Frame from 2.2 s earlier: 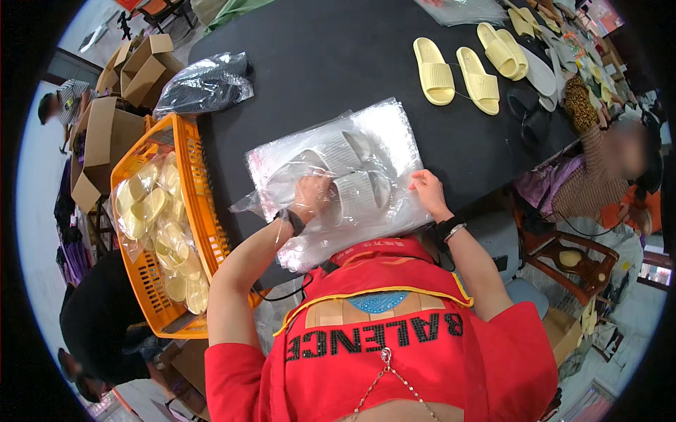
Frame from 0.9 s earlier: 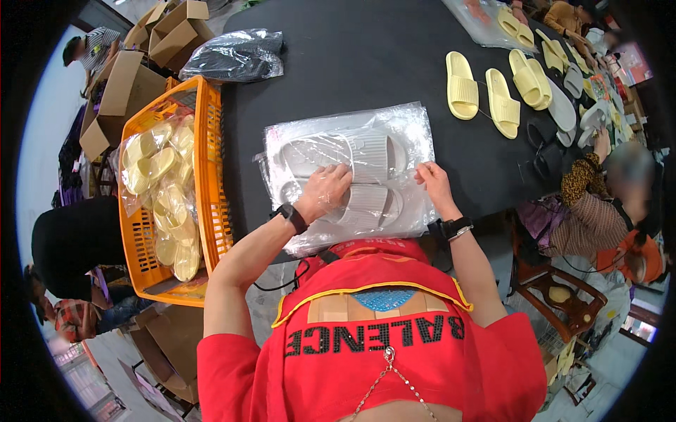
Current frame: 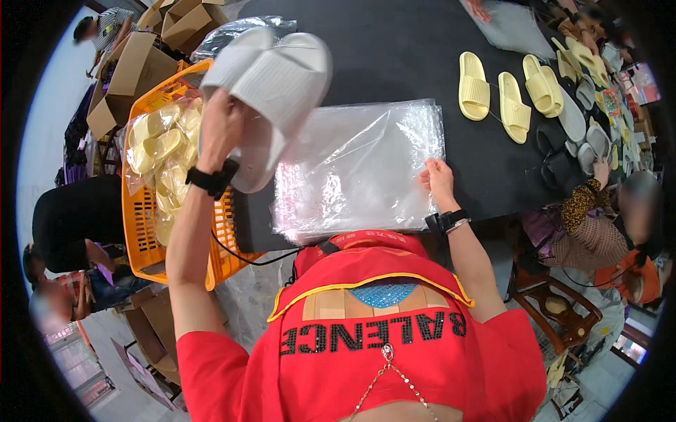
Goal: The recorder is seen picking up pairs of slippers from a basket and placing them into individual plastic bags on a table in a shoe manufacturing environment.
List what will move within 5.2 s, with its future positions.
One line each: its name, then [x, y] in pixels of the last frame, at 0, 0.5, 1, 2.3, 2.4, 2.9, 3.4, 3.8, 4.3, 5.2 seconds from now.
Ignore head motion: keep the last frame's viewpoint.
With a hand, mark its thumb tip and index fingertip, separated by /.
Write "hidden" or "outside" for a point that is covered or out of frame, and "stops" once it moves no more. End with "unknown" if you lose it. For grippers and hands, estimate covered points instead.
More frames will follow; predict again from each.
pair of light grey slippers: [264, 97] [343, 140] [353, 182] [351, 132] [300, 124] [318, 173] [341, 127] [520, 88] stops
left hand: [240, 105]/[245, 90] [336, 142]/[336, 135] [350, 184]/[352, 177] [346, 143]/[349, 130] [302, 129]/[302, 120] [303, 176]/[302, 167] [325, 115]/[329, 110] [393, 117]/[399, 100] [325, 180]/[325, 174] [282, 157]/[276, 146]
right hand: [429, 161]/[425, 165] [426, 178]/[437, 169] [426, 173]/[431, 162] [393, 220]/[400, 191] [392, 220]/[399, 192] [388, 218]/[395, 188] [376, 225]/[381, 192] [384, 218]/[390, 187] [392, 213]/[400, 184] [408, 194]/[423, 168]

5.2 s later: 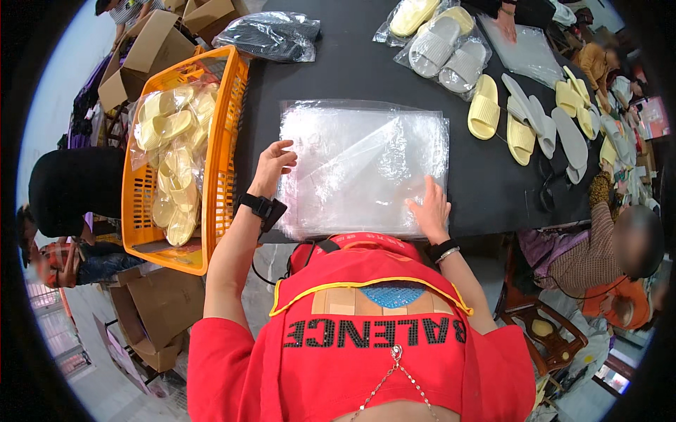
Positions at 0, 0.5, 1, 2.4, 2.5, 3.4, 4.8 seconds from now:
left hand: [293, 150]/[288, 139] [272, 171]/[277, 164] [324, 179]/[317, 169] [286, 178]/[276, 159] [285, 178]/[275, 160] [301, 172]/[287, 155] [180, 127]/[175, 126]
right hand: [411, 202]/[427, 179] [455, 195]/[456, 172] [488, 211]/[490, 189] [428, 184]/[436, 163] [427, 183]/[435, 162] [436, 195]/[436, 185] [394, 227]/[401, 193]

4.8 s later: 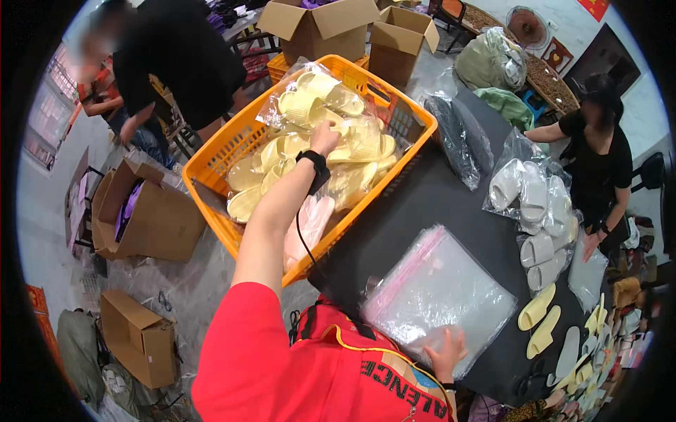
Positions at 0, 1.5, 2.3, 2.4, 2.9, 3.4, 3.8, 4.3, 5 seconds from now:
pair of yellow slippers: [319, 101] [472, 230] [451, 320] [451, 318] [453, 307] [453, 307] [446, 296] [444, 305] [425, 291]
clear plastic bag: [315, 101] [470, 243] [451, 317] [451, 316] [454, 305] [444, 300] [450, 301] [442, 304] [438, 306]
left hand: [334, 132]/[328, 124] [458, 185]/[467, 192] [405, 301]/[389, 317] [412, 299]/[405, 310] [408, 297]/[434, 288] [422, 299]/[439, 285] [430, 277]/[448, 264] [438, 311]/[451, 305] [422, 293]/[429, 289]
right hand: [425, 350]/[447, 331] [423, 343]/[441, 330] [467, 342]/[467, 335] [466, 342]/[466, 335] [471, 348]/[464, 345] [463, 342]/[462, 341] [464, 337]/[460, 336] [448, 345]/[453, 343] [457, 356]/[456, 357]

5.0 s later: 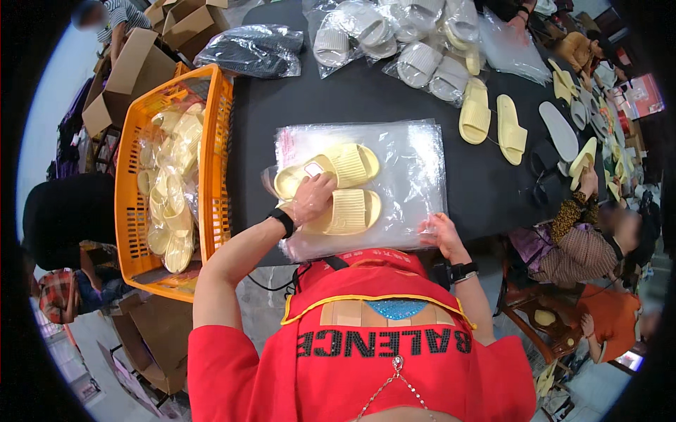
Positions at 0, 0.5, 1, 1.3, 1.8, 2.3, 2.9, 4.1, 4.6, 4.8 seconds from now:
pair of yellow slippers: [330, 190] [316, 183] [322, 184] [350, 198] [272, 186] [323, 116] [283, 144] [345, 200] [381, 195] [419, 180]
left hand: [327, 195]/[330, 186] [308, 191]/[314, 180] [317, 189]/[321, 183] [346, 203]/[351, 194] [270, 189]/[270, 180] [319, 135]/[312, 113] [287, 144]/[287, 137] [344, 204]/[347, 195] [378, 206]/[389, 194] [356, 202]/[365, 176]
right hand: [429, 218]/[429, 220] [435, 219]/[435, 216] [440, 232]/[442, 221] [428, 223]/[432, 216] [445, 231]/[451, 228] [434, 222]/[437, 216] [428, 222]/[430, 219] [384, 235]/[397, 197] [421, 214]/[421, 189] [460, 199]/[463, 183]

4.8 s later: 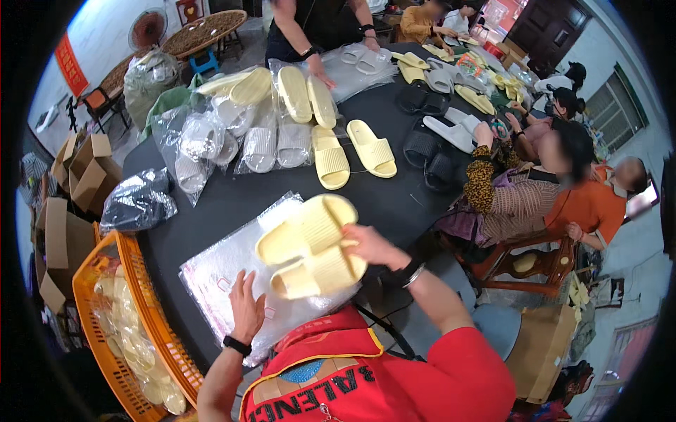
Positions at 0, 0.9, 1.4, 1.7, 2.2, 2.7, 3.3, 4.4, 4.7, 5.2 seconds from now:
pair of yellow slippers: [312, 248] [377, 140] stops
pair of yellow slippers: hidden [122, 314] [130, 308] [134, 301] [110, 325] [139, 310] [256, 275] [266, 267] stops
clear plastic bag: hidden [122, 314] [130, 310] [134, 302] [111, 322] [147, 294] [267, 265] [280, 253] [278, 255] [274, 256]
left hand: [265, 298]/[257, 276] [185, 301]/[174, 289] [158, 323]/[151, 319] [163, 305]/[158, 306] [107, 346]/[104, 340] [96, 316]/[93, 280] [222, 303]/[230, 295] [246, 296]/[244, 298] [248, 302]/[247, 293] [243, 294]/[241, 292]
right hand: [347, 247]/[342, 232] [310, 307]/[295, 277] [314, 303]/[299, 272] [318, 302]/[305, 268] [319, 302]/[307, 269] [309, 306]/[298, 274] [307, 307]/[301, 281] stops

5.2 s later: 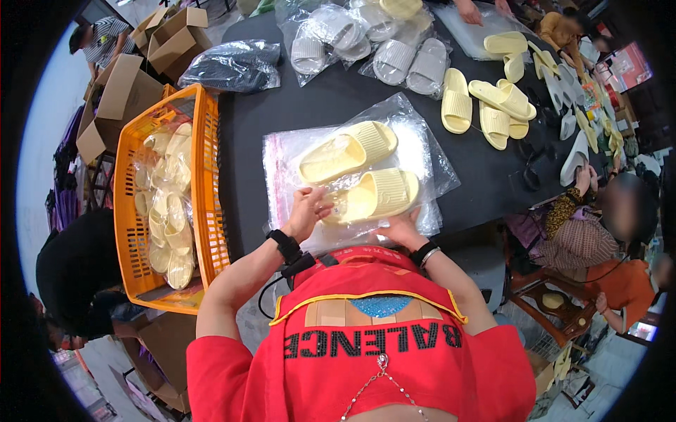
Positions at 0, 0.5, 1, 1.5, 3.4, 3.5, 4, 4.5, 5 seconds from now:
pair of yellow slippers: [359, 173] [359, 173] [362, 173] [335, 186] [330, 143] [320, 140] [344, 193] [324, 190] [288, 149]
clear plastic bag: [373, 167] [374, 168] [376, 167] [350, 181] [350, 191] stops
left hand: [322, 190]/[318, 188] [318, 212]/[318, 198] [357, 179]/[361, 165] [332, 184]/[332, 178] [330, 152]/[333, 143] [319, 147]/[321, 137] [344, 199]/[347, 190] [321, 197]/[323, 188] [273, 168]/[272, 160]
right hand: [374, 232]/[380, 206] [372, 234]/[380, 204] [373, 233]/[379, 208] [413, 225]/[414, 217] [414, 211]/[413, 198] [414, 210]/[413, 197] [426, 209]/[425, 200] [393, 220]/[396, 195] [390, 211]/[394, 185]

